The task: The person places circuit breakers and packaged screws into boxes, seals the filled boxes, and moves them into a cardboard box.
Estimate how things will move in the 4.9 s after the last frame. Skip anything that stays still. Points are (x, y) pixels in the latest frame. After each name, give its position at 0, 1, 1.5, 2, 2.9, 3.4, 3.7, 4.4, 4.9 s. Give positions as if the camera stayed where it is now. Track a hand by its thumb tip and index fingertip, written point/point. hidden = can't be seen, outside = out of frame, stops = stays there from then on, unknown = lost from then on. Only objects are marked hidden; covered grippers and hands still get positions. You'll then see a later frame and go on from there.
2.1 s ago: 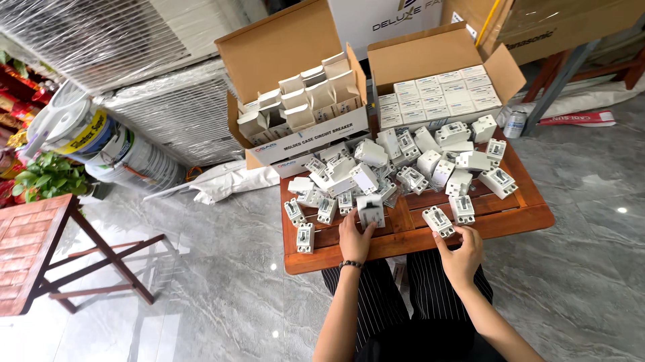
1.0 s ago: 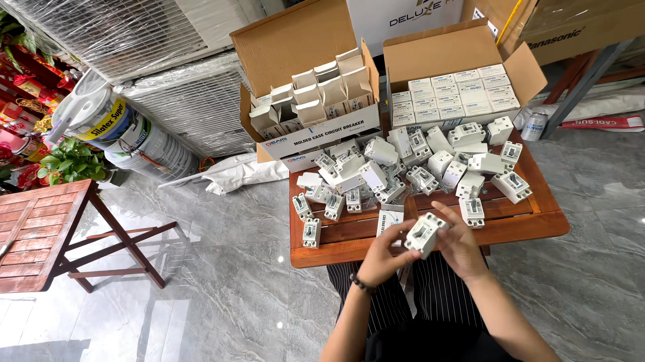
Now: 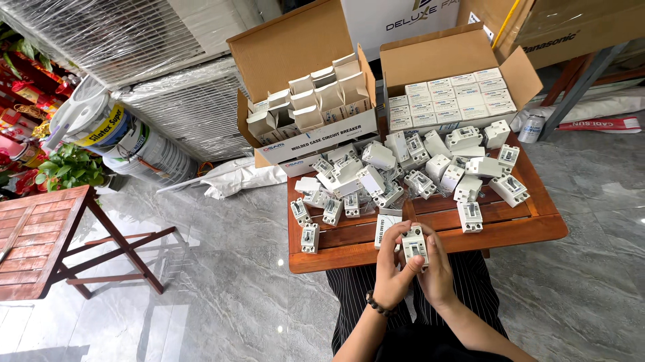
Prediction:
left hand: (420, 257)/(411, 229) (394, 240)/(389, 241) (410, 256)/(397, 228) (401, 252)/(398, 225) (407, 256)/(393, 227) (405, 256)/(391, 226) (403, 257)/(385, 227) (405, 257)/(368, 223) (409, 258)/(376, 224)
right hand: (432, 240)/(414, 226) (421, 244)/(412, 220) (442, 224)/(423, 213) (436, 232)/(429, 218) (439, 231)/(428, 221) (424, 247)/(422, 224) (423, 242)/(412, 228) (422, 238)/(410, 225) (417, 246)/(410, 227)

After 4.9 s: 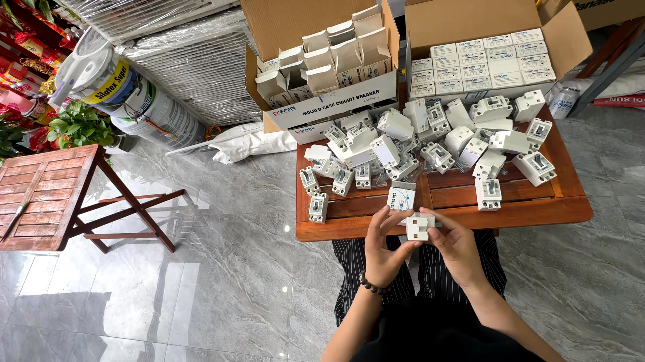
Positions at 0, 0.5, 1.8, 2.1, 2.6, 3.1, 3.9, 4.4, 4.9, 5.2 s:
white circuit breaker: (420, 227) (424, 224) (426, 223) (425, 224) (427, 223) (424, 224) (410, 220) (389, 215) (383, 210) (395, 217)
small white product box: (401, 198) (401, 198) (401, 198) (401, 198) (401, 198) (401, 198) (401, 198) (403, 203) (404, 211) (409, 224)
left hand: (421, 241)/(388, 204) (424, 238)/(410, 207) (423, 238)/(410, 211) (403, 225)/(411, 214) (424, 239)/(408, 203) (423, 237)/(412, 212) (411, 231)/(396, 210) (394, 224)/(377, 209) (385, 222)/(369, 208) (390, 225)/(381, 209)
right hand: (430, 228)/(424, 208) (449, 220)/(427, 202) (442, 220)/(444, 205) (442, 221)/(445, 204) (449, 216)/(439, 205) (436, 221)/(419, 221) (436, 212)/(425, 204) (411, 216)/(410, 188) (400, 220)/(406, 204) (405, 226)/(407, 216)

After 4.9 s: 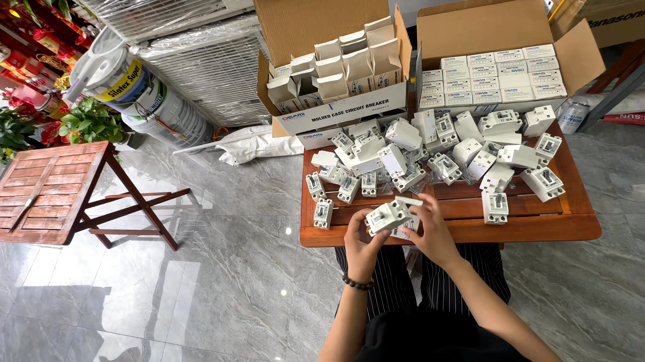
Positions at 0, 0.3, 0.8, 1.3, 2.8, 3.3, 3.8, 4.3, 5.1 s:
white circuit breaker: (387, 217) (399, 224) (393, 198) (416, 216) (404, 217) stops
small white product box: (408, 219) (412, 232) (408, 222) (412, 231) (410, 221) (407, 219) (406, 219) (400, 220) (400, 220)
left hand: (388, 229)/(373, 214) (393, 233)/(385, 216) (389, 206)/(380, 196) (412, 222)/(409, 202) (408, 231)/(406, 211) (407, 228)/(404, 214) (409, 227)/(405, 215) (359, 231)/(349, 216) (363, 243)/(356, 229)
right hand: (403, 227)/(410, 212) (409, 234)/(411, 224) (406, 236)/(418, 223) (409, 237)/(422, 216) (406, 236)/(415, 210) (408, 234)/(414, 208) (412, 231)/(414, 209) (429, 229)/(425, 202) (433, 178)/(445, 156)

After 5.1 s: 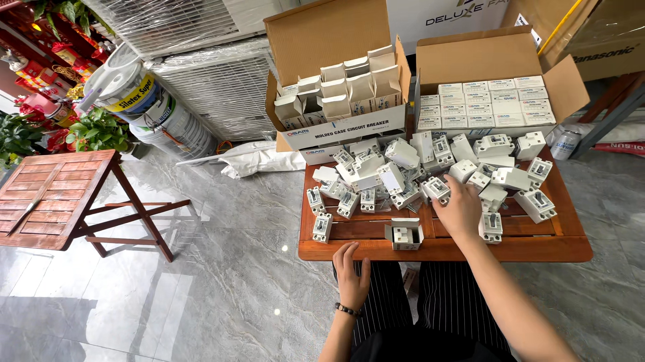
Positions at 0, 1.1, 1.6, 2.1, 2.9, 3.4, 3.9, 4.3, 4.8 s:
white circuit breaker: (436, 190) (443, 225) stops
small clear bag of screws: hidden hidden hidden (368, 201) (409, 233) (413, 236) (419, 240) (423, 239) (416, 241)
left hand: (365, 257)/(359, 243) (390, 209)/(381, 207) (389, 209)/(378, 207) (367, 203)/(369, 204) (414, 243)/(408, 234) (414, 240)/(410, 238) (416, 245)/(411, 243) (414, 242)/(414, 242) (409, 238)/(407, 245)
right hand: (434, 196)/(446, 175) (441, 237)/(457, 215) (430, 247)/(439, 230) (430, 244)/(433, 233) (414, 243)/(414, 233) (422, 243)/(419, 236) (423, 244)/(422, 243) (424, 245)/(429, 246) (429, 250)/(422, 240)

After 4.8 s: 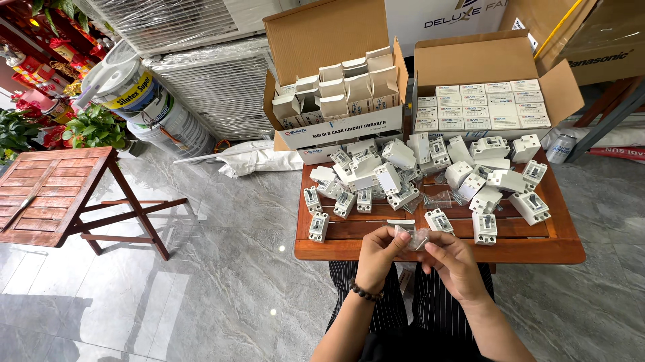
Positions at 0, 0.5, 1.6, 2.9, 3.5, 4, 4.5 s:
small clear bag of screws: (414, 237) (412, 237) (400, 234) (411, 233) (412, 237) (408, 235) hidden
left hand: (408, 235)/(406, 241) (419, 245)/(413, 235) (396, 234)/(390, 233) (408, 240)/(410, 237) (407, 253)/(412, 225) (376, 231)/(370, 222) (394, 239)/(400, 227)
right hand: (427, 246)/(421, 237) (422, 241)/(421, 240) (417, 240)/(420, 236) (417, 242)/(420, 232) (417, 240)/(424, 223) (412, 235)/(411, 232) (414, 239)/(409, 225)

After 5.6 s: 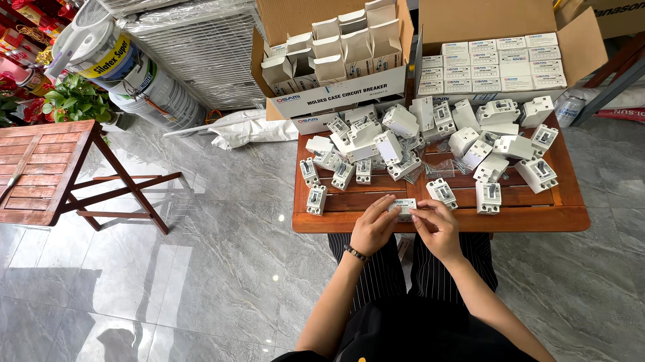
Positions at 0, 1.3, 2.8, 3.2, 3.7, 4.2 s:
small white product box: (404, 208) (410, 208) (432, 38) (430, 39) (428, 56) (433, 52)
left hand: (397, 216)/(402, 208) (374, 209)/(373, 192) (381, 213)/(384, 207) (381, 214)/(385, 211) stops
right hand: (412, 215)/(408, 209) (410, 218)/(406, 195) (436, 42)/(432, 22) (432, 43)/(429, 23) (442, 54)/(431, 49) (449, 58)/(471, 47)

